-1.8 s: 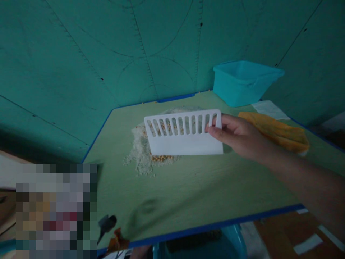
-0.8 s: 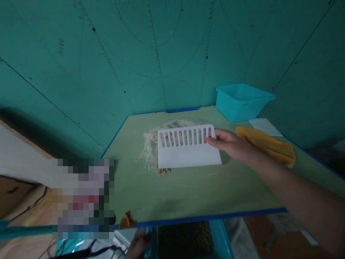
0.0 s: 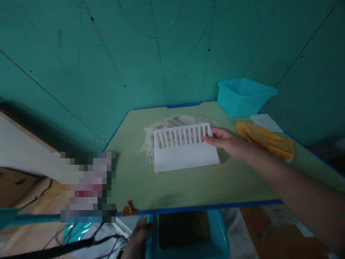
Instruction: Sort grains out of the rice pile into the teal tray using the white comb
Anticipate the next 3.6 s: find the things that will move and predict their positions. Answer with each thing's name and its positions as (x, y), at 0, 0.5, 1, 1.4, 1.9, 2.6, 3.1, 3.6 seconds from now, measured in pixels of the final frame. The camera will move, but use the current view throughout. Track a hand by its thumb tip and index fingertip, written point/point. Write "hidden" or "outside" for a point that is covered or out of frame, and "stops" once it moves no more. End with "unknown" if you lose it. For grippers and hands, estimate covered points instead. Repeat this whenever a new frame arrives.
white slotted plastic comb: (186, 147) (184, 146) (183, 150) (183, 149) (182, 152) (181, 155) (180, 162) (182, 177)
teal tray holding grains: (187, 235) (187, 236) (187, 236) (187, 234) (184, 232) (181, 231) (178, 234) hidden
small cluster of yellow grains: (164, 167) (163, 170) (163, 172) (163, 173) (162, 176) (161, 182) (162, 189) (165, 209)
right hand: (203, 139)/(200, 140) (200, 139)/(197, 140) (199, 141)/(197, 143) (199, 140)/(197, 142) (198, 142)/(196, 144) (197, 145)/(195, 146) (195, 152)/(195, 153) (201, 171)/(202, 168)

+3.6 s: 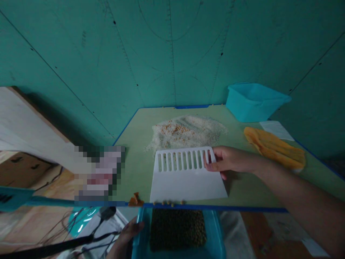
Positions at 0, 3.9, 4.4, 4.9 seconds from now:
white slotted plastic comb: (187, 175) (228, 156) (203, 140) (196, 150)
small cluster of yellow grains: hidden (173, 154) (173, 154) (168, 166)
right hand: (206, 171)/(207, 168) (247, 158)/(242, 147) (212, 135)/(212, 128) (207, 142)/(209, 134)

